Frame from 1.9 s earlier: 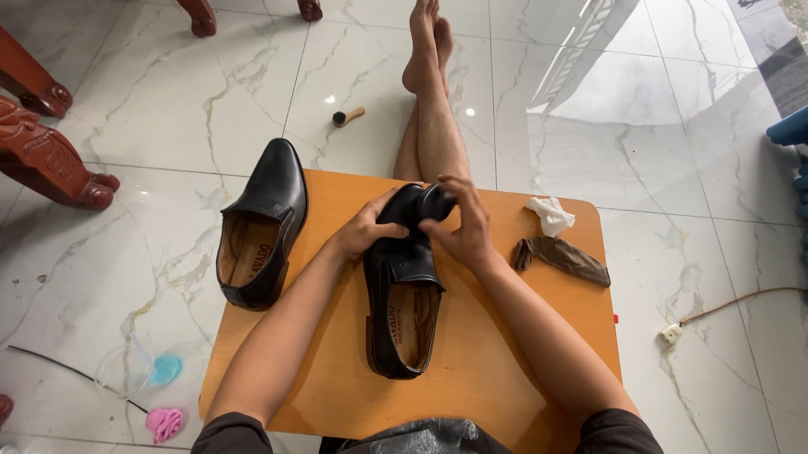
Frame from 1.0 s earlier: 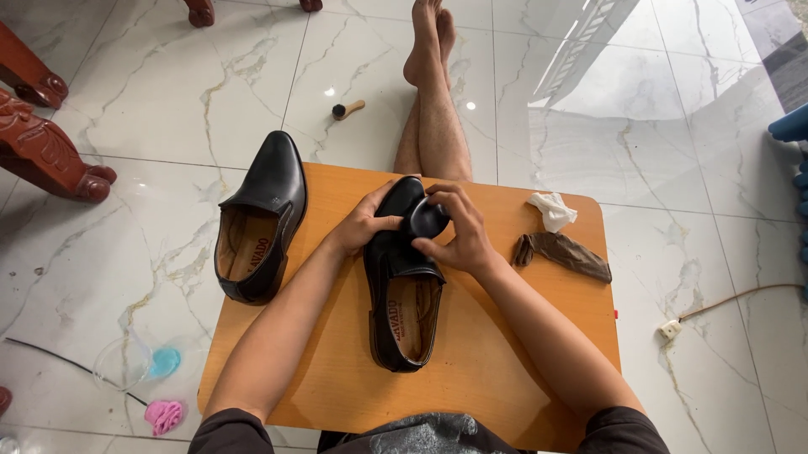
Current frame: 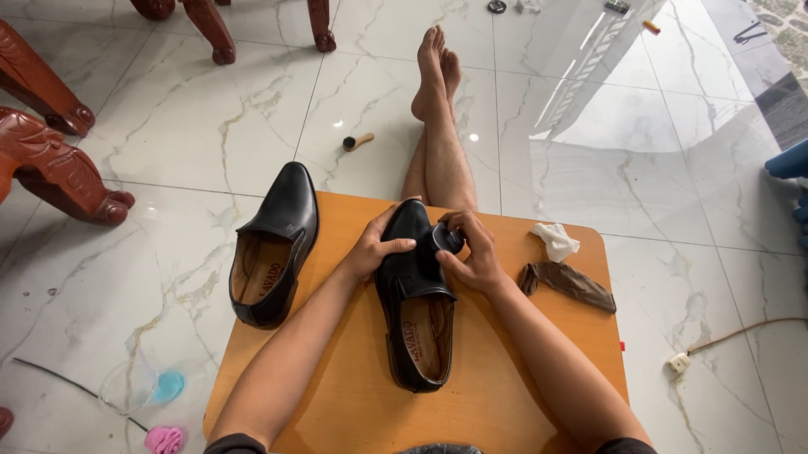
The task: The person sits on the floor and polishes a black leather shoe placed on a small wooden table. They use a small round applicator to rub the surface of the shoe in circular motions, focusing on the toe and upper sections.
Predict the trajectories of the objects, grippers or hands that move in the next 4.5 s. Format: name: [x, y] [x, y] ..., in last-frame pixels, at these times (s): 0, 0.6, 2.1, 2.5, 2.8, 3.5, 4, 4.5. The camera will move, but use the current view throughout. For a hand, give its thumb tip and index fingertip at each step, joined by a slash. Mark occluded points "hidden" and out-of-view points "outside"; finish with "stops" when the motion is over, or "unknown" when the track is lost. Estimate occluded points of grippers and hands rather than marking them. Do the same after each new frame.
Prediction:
black leather loafer: [415, 291] [416, 290] [418, 279] [415, 276] [417, 280] [412, 309] stops
left hand: [417, 244]/[421, 203] [418, 242]/[419, 197] [411, 236]/[405, 187] [410, 228]/[405, 183] [414, 233]/[409, 187] [423, 235]/[427, 226] stops
right hand: [433, 251]/[448, 232] [435, 250]/[459, 245] [445, 246]/[465, 246] [433, 251]/[461, 243] [428, 252]/[458, 242] [424, 253]/[455, 245] [430, 255]/[456, 245] [434, 241]/[452, 228]

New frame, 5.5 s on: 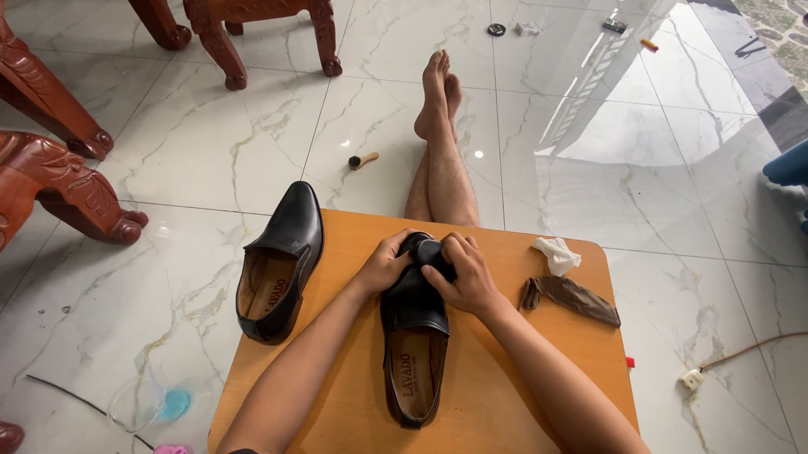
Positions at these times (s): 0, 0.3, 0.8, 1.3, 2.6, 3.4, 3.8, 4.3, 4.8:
black leather loafer: [414, 327] [415, 326] [416, 325] [416, 328] [414, 328] [414, 331] [414, 333] [416, 343] [417, 346]
round black polish applicator: [433, 256] [439, 252] [443, 235] [441, 243] [437, 236] [433, 240] [432, 238] [442, 251] [438, 248]
left hand: [427, 247]/[432, 243] [424, 250]/[430, 243] [426, 250]/[429, 247] [424, 258]/[431, 225] [415, 258]/[431, 241] [416, 259]/[431, 239] [417, 260]/[430, 237] [423, 270]/[433, 223] [423, 271]/[432, 220]
right hand: [421, 267]/[448, 265] [428, 261]/[450, 252] [441, 240]/[436, 219] [439, 247]/[433, 224] [436, 246]/[433, 217] [428, 252]/[429, 223] [439, 244]/[428, 223] [431, 264]/[432, 237] [450, 241]/[425, 233]

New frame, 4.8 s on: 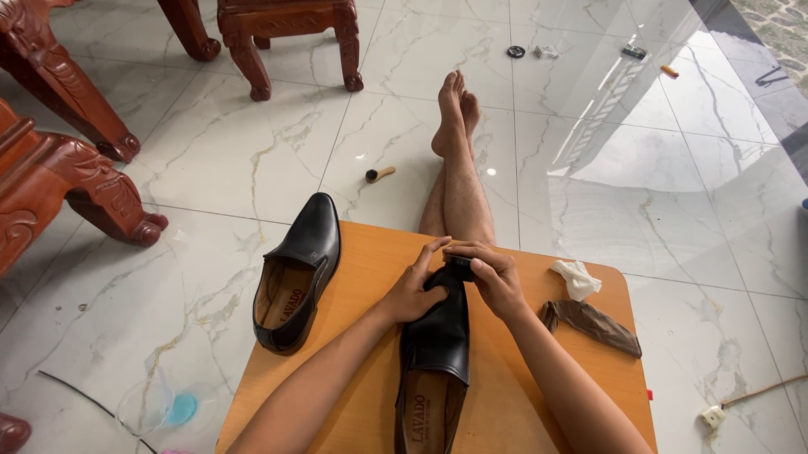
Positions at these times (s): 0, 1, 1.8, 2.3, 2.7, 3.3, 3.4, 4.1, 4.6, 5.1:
round black polish applicator: [460, 265] [462, 260] [461, 263] [461, 266] [461, 281] [461, 274] [458, 285] [456, 272] stops
right hand: [472, 258]/[446, 248] [465, 264]/[458, 246] [473, 261]/[452, 242] [475, 266]/[446, 248] [460, 265]/[445, 245] [447, 283]/[449, 241] [442, 300]/[442, 253] [456, 275]/[441, 256] [453, 278]/[449, 253] [461, 272]/[453, 252]

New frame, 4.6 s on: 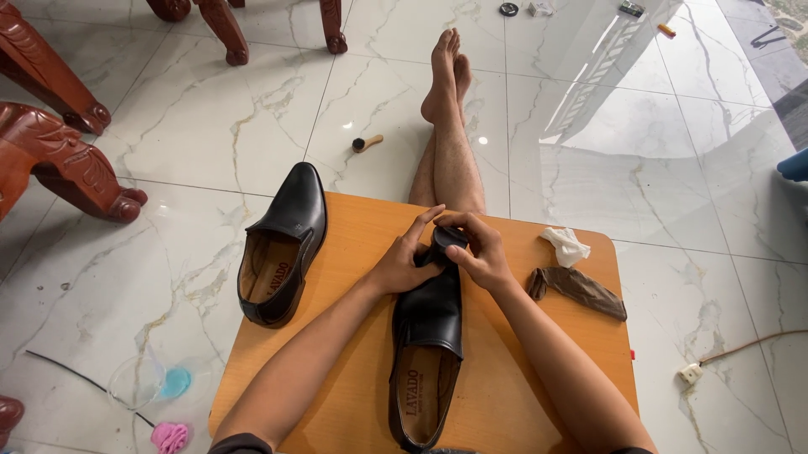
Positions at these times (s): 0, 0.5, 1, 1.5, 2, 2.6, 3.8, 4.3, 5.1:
left hand: [440, 265]/[448, 204] [436, 264]/[442, 204] [441, 267]/[445, 205] [443, 266]/[451, 214] [442, 266]/[448, 215] [442, 260]/[450, 210] [441, 262]/[445, 213] [442, 266]/[446, 213] [443, 248]/[446, 224]
right hand: [442, 247]/[438, 221] [450, 241]/[442, 221] [448, 251]/[439, 215] [447, 241]/[435, 227] [449, 239]/[436, 227] [454, 235]/[440, 222] [447, 234]/[435, 223] [444, 237]/[438, 222] [445, 247]/[444, 220]

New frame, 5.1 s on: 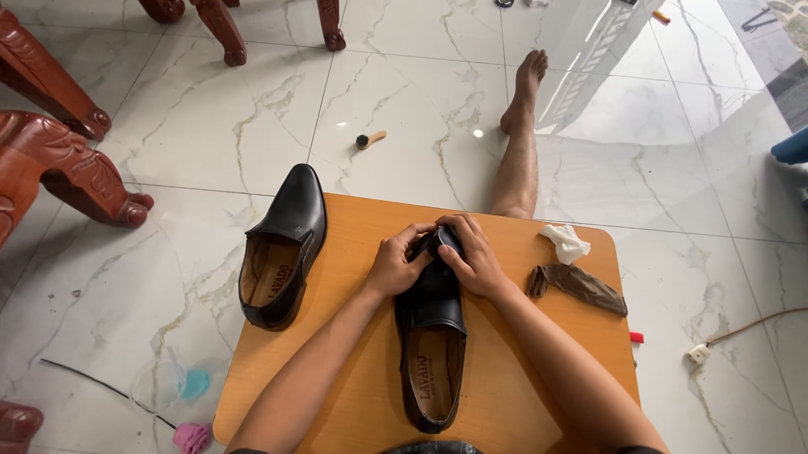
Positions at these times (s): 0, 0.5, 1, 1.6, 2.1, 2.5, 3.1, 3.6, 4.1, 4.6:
round black polish applicator: [446, 241] [447, 244] [449, 268] [451, 263] [454, 267] [451, 267] [455, 265] [454, 266] [456, 264] [455, 259]
left hand: [436, 248]/[438, 226] [430, 244]/[432, 227] [427, 248]/[432, 231] [431, 251]/[444, 243] stops
right hand: [438, 247]/[436, 222] [434, 255]/[434, 226] [432, 294]/[460, 271] [433, 280]/[460, 263] [442, 287]/[466, 267] [441, 282]/[460, 265] [446, 276]/[464, 265] [447, 276]/[465, 269] [448, 270]/[453, 255] [446, 270]/[448, 242]

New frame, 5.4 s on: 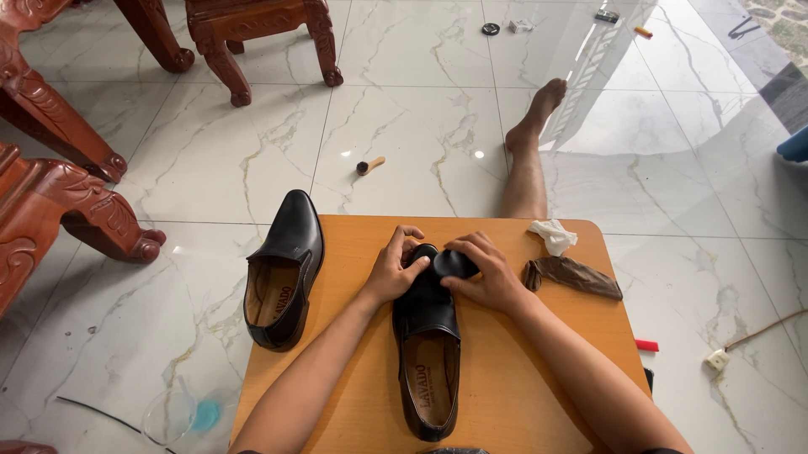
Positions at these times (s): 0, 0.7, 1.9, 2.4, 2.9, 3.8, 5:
round black polish applicator: [454, 265] [454, 262] [446, 276] [452, 261] [446, 261] [441, 276] [437, 288]
right hand: [438, 281]/[445, 245] [443, 271]/[446, 244] [429, 294]/[434, 259] [441, 271]/[447, 244] [439, 275]/[442, 239] [430, 295]/[431, 257] [424, 309]/[424, 269]

